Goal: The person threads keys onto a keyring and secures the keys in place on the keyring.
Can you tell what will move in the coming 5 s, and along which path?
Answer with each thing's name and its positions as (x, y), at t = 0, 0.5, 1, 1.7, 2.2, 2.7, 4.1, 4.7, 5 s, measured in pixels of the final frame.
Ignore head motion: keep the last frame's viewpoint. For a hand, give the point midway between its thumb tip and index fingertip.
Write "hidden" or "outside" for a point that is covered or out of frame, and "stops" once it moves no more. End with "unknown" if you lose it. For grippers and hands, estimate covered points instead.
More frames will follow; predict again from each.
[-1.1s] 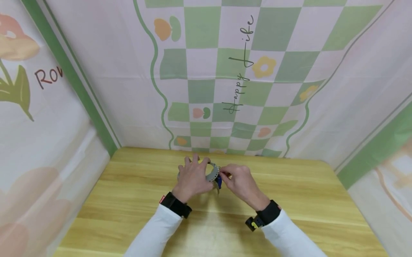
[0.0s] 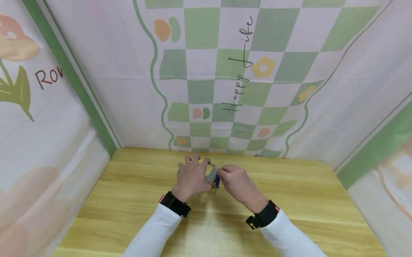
large metal keyring with yellow grip and tagged keys: (211, 174) (211, 171) (217, 174) (214, 172) (211, 168) (212, 164) (212, 158) (214, 155) (214, 155)
left hand: (218, 173) (218, 167) (221, 169) (218, 166) (209, 158) (212, 159) (212, 153) stops
right hand: (226, 176) (231, 161) (226, 161) (229, 164) (231, 164) (233, 163) (232, 157) (235, 156) (236, 156)

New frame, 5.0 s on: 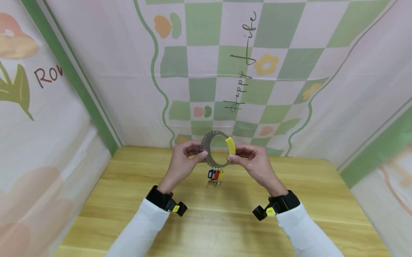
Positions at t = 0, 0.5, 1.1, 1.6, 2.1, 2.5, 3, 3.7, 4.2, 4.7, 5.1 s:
large metal keyring with yellow grip and tagged keys: (216, 154) (218, 163) (217, 179) (216, 180) (215, 176) (215, 175) (214, 175) (215, 178) stops
left hand: (215, 151) (217, 159) (217, 174) (215, 174) (214, 168) (214, 166) (213, 165) (215, 168) (215, 169) (214, 168) (216, 177)
right hand: (238, 155) (239, 164) (238, 180) (236, 179) (234, 172) (235, 170) (233, 168) (234, 171) (234, 173) stops

